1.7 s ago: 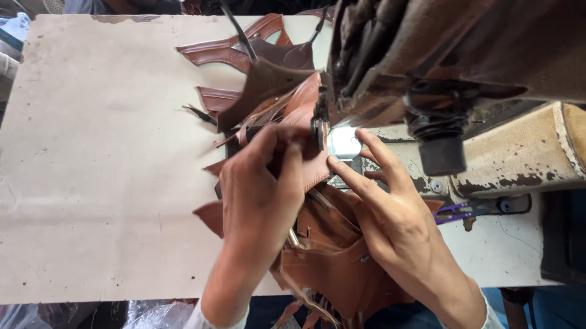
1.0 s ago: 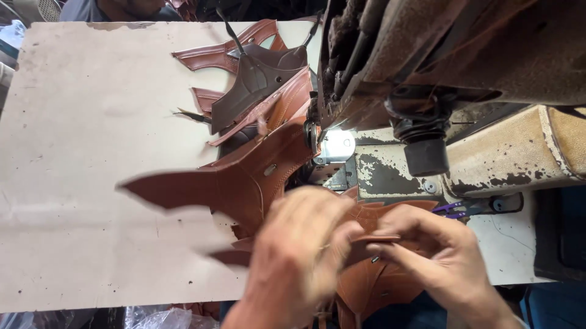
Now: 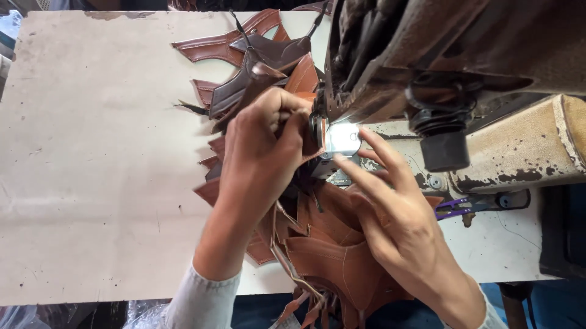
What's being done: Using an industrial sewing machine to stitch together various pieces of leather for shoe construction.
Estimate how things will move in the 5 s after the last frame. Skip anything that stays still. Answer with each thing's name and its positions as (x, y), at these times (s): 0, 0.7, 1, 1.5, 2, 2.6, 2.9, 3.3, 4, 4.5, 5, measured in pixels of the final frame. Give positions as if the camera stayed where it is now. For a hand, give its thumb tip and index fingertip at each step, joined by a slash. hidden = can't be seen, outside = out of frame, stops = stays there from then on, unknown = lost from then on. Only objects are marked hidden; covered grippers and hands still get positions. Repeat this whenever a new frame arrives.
brown leather sandal upper: (288, 164) (233, 142) (233, 142) (233, 142) (233, 142) (233, 142) (233, 142) (233, 142) (233, 142) (233, 142) hidden
brown leather sandal upper: (343, 265) (379, 256) (310, 206) (294, 183) (292, 156) (266, 84) stops
brown leather sandal upper: hidden hidden hidden (350, 278) (350, 278) (306, 228) (295, 203) (289, 178) (258, 126) stops
brown leather sandal upper: hidden hidden hidden hidden hidden (342, 267) (342, 267) (342, 267) (387, 258) (294, 205) (289, 179)
left hand: (298, 112)/(304, 109) (390, 257)/(384, 218) (305, 184)/(312, 165) (292, 153)/(302, 133) (293, 124)/(303, 107) (310, 219)/(310, 177) (298, 179)/(303, 156) (288, 144)/(297, 124) (386, 248)/(377, 215) (300, 184)/(308, 162) (288, 140)/(301, 120)
right hand: (367, 204)/(335, 162) (390, 245)/(389, 234) (364, 192)/(349, 162) (354, 200)/(333, 155) (405, 305)/(410, 253) (368, 216)/(372, 176) (354, 203)/(328, 163) (362, 203)/(327, 157) (410, 278)/(419, 242) (353, 208)/(333, 164) (362, 203)/(328, 158)

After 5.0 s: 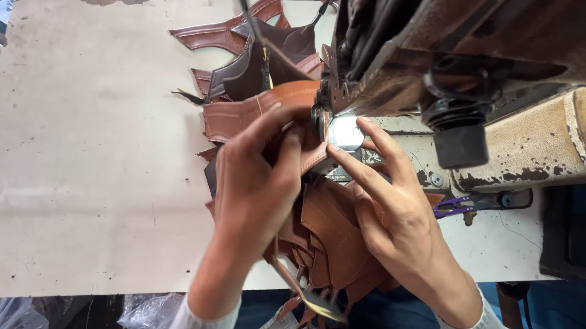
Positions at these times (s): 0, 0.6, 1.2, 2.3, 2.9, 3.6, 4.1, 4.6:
brown leather sandal upper: (293, 169) (283, 140) (283, 140) (283, 140) hidden hidden hidden hidden
brown leather sandal upper: (348, 247) (365, 256) (298, 193) (291, 134) (291, 134) hidden hidden hidden
brown leather sandal upper: hidden hidden (351, 255) (372, 268) (308, 195) (292, 160) (283, 107) (283, 107)
brown leather sandal upper: hidden hidden hidden hidden (349, 263) (349, 263) (350, 260) (321, 203)
left hand: (292, 129)/(306, 109) (351, 178)/(346, 157) (298, 171)/(305, 147) (337, 172)/(334, 157) (301, 178)/(308, 154) (289, 119)/(308, 102) (352, 218)/(348, 204) (319, 181)/(327, 156)
right hand: (366, 196)/(333, 149) (406, 267)/(417, 231) (358, 201)/(337, 152) (412, 279)/(422, 239) (362, 209)/(343, 158) (367, 208)/(351, 156) (394, 284)/(400, 242) (375, 203)/(371, 155)

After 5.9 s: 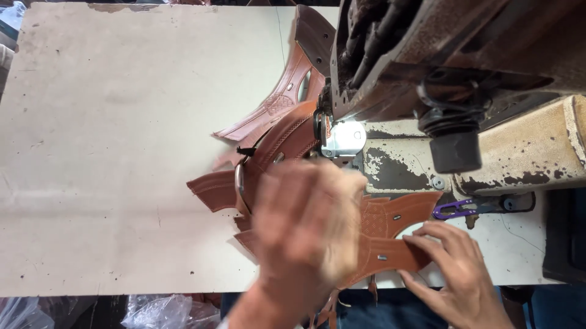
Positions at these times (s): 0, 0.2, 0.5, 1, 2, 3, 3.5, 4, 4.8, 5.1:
brown leather sandal upper: (366, 256) (386, 251) (312, 193) (294, 178) (266, 89) (266, 89) (266, 89) (266, 89) hidden hidden
brown leather sandal upper: hidden hidden (334, 254) (334, 254) (390, 243) (298, 175) (282, 152) (258, 96) stops
brown leather sandal upper: hidden hidden hidden hidden hidden (338, 244) (338, 244) (382, 237) (295, 172) (284, 154)
left hand: (349, 194)/(354, 173) (392, 257)/(389, 216) (305, 177)/(311, 163) (288, 158)/(303, 143) (382, 238)/(392, 211) (299, 148)/(306, 134) (298, 107)/(313, 97) (388, 250)/(386, 211) (287, 143)/(298, 124) (284, 122)/(297, 101)
right hand: (400, 277)/(410, 236) (384, 271)/(390, 229) (363, 205)/(360, 157) (356, 198)/(337, 147) (383, 252)/(405, 212) (361, 193)/(333, 151) (382, 223)/(385, 173) (398, 238)/(392, 230) (354, 190)/(334, 146) (360, 204)/(355, 160)

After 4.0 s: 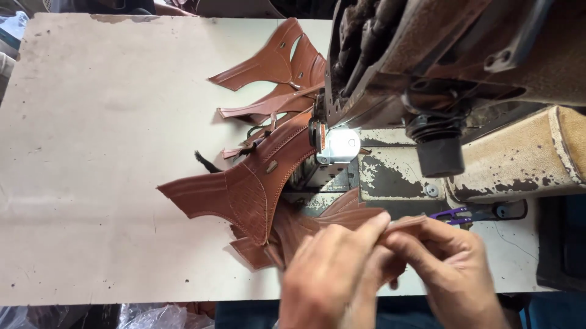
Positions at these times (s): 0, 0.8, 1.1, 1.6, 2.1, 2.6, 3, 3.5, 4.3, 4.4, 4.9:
brown leather sandal upper: (375, 242) (291, 179) (282, 162) (263, 184) (263, 184) (263, 184) (263, 184) (263, 184) hidden hidden hidden
brown leather sandal upper: hidden (311, 237) (311, 237) (348, 242) (303, 193) (293, 167) (246, 98) stops
brown leather sandal upper: hidden hidden hidden hidden (318, 234) (318, 234) (331, 232) (310, 208) (290, 165) (286, 162) (275, 177)
brown leather sandal upper: hidden hidden hidden hidden hidden hidden hidden (319, 244) (319, 244) (319, 244) (357, 240)
left hand: (380, 253)/(378, 216) (284, 151)/(295, 133) (281, 131)/(294, 111) (355, 250)/(352, 218) (301, 164)/(304, 156) (297, 124)/(303, 120) (320, 159)/(323, 139) (318, 192)/(319, 176) (300, 125)/(309, 110) (302, 121)/(312, 111) (369, 257)/(363, 218)
right hand: (391, 244)/(386, 236) (348, 196)/(329, 154) (355, 210)/(349, 168) (353, 266)/(353, 224) (350, 206)/(332, 160) (362, 202)/(331, 157) (358, 244)/(367, 202) (352, 217)/(365, 166) (364, 205)/(333, 158) (364, 212)/(355, 158) (379, 247)/(381, 234)

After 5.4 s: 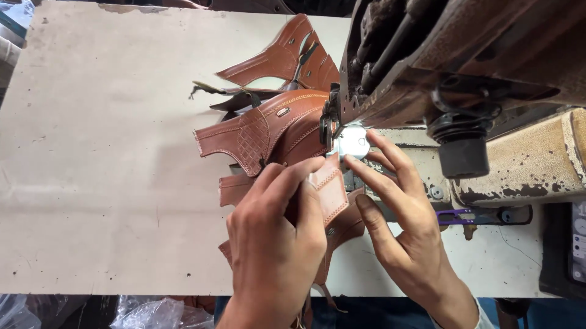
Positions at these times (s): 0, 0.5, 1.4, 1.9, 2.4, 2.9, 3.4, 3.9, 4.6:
brown leather sandal upper: (316, 196) (302, 178) (280, 90) stops
brown leather sandal upper: (339, 233) (339, 233) (346, 219) (307, 222) (308, 198) (293, 166) (267, 187) stops
brown leather sandal upper: hidden hidden hidden (317, 244) (317, 244) (317, 244) (348, 253) (311, 203) (308, 164)
left hand: (309, 180)/(318, 158) (297, 152)/(311, 137) (353, 223)/(352, 193) (311, 180)/(316, 160) (301, 171)/(314, 153) (302, 120)/(324, 114) (350, 239)/(348, 210) (298, 183)/(313, 160) (300, 127)/(319, 120)
right hand: (360, 199)/(348, 160) (366, 200)/(340, 158) (360, 224)/(359, 204) (365, 197)/(345, 164) (371, 206)/(339, 161) (368, 209)/(350, 158) (360, 258)/(366, 245) (366, 198)/(350, 164) (370, 206)/(344, 155)

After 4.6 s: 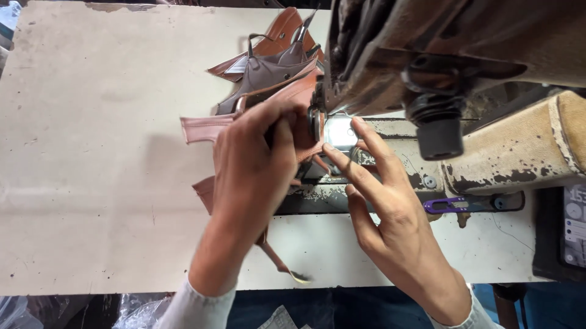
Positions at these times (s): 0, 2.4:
left hand: (283, 120)/(303, 112) (197, 258)/(194, 256)

